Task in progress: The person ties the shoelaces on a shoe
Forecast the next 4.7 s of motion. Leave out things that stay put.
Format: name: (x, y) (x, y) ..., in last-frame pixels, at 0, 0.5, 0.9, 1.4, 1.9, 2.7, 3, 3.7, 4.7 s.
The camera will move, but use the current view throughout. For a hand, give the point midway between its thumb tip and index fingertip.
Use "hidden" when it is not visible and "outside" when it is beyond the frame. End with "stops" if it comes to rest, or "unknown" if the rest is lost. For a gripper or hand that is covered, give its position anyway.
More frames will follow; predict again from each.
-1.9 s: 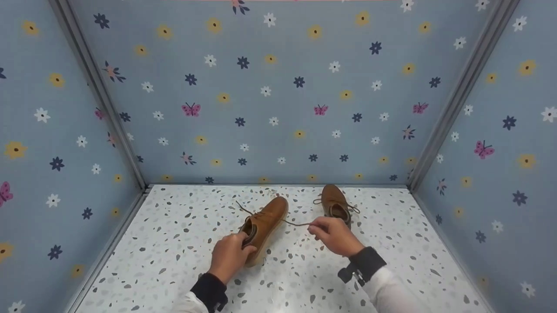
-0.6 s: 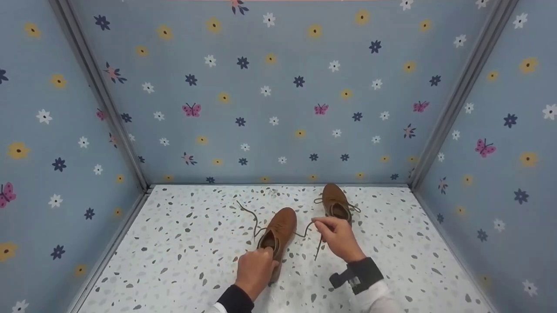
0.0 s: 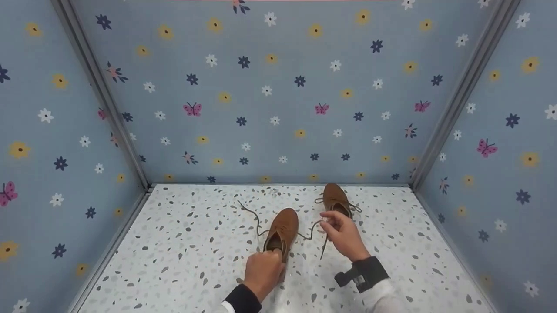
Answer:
brown lace-up shoe: (281, 237) (283, 238) (283, 239) (286, 241) (287, 248) stops
left hand: (274, 258) (281, 259) (283, 260) (288, 261) (266, 239) (266, 240) (264, 234) (267, 213) (293, 221)
right hand: (314, 215) (320, 216) (324, 213) (325, 216) (330, 211) (329, 214) (328, 215) stops

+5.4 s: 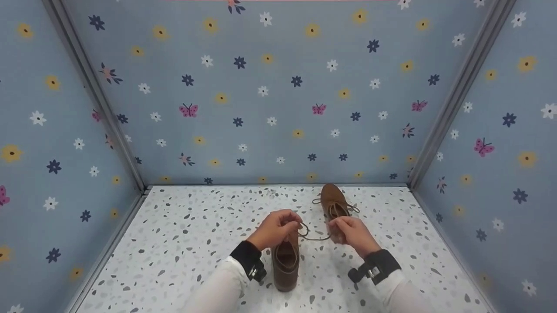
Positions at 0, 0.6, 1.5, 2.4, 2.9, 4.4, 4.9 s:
left hand: (294, 219) (293, 211) (279, 219) (288, 226) (290, 230) (284, 225) (284, 225)
right hand: (326, 219) (328, 219) (322, 199) (295, 183) (287, 173) (302, 221) (294, 236)

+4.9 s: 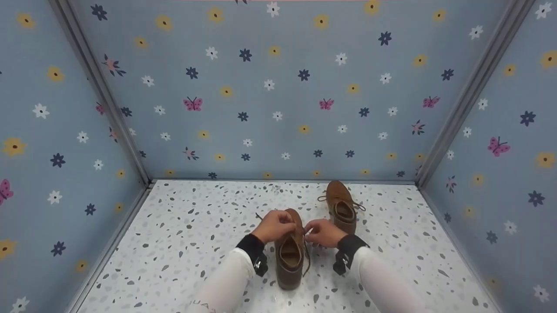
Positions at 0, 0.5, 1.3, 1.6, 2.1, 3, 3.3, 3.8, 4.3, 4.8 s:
right hand: (298, 234) (307, 228) (321, 226) (320, 228) (319, 230) (321, 223) (317, 214) (313, 208) (311, 208) (309, 214)

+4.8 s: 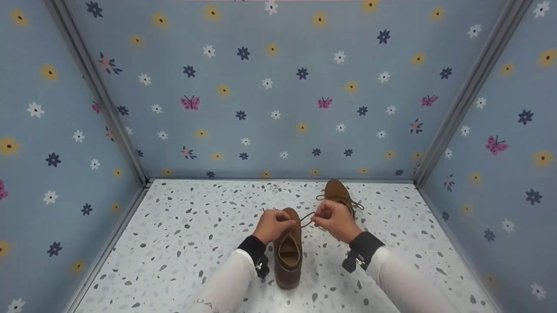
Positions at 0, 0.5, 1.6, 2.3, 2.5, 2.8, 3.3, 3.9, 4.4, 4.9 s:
right hand: (308, 213) (300, 229) (292, 226) (302, 238) (304, 232) (303, 224) (289, 218) (289, 223) (306, 209) (314, 196)

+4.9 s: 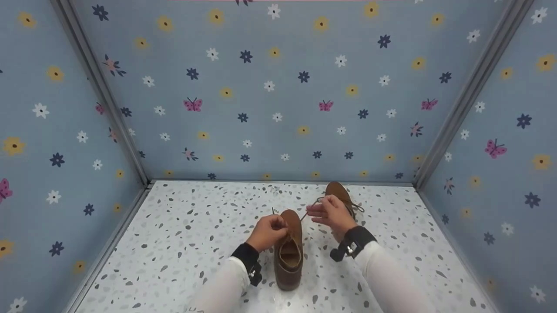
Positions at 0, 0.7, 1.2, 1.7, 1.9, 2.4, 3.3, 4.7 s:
left hand: (281, 225) (278, 224) (277, 212) (275, 203) (275, 200) (273, 200) (273, 202) (262, 212)

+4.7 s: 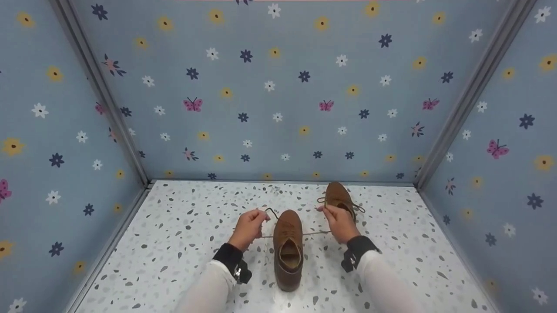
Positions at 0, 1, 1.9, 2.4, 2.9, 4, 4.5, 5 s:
left hand: (262, 212) (257, 211) (262, 220) (264, 224) stops
right hand: (314, 205) (313, 213) (312, 214) (316, 212) (320, 214) (302, 200) (284, 206) (293, 209)

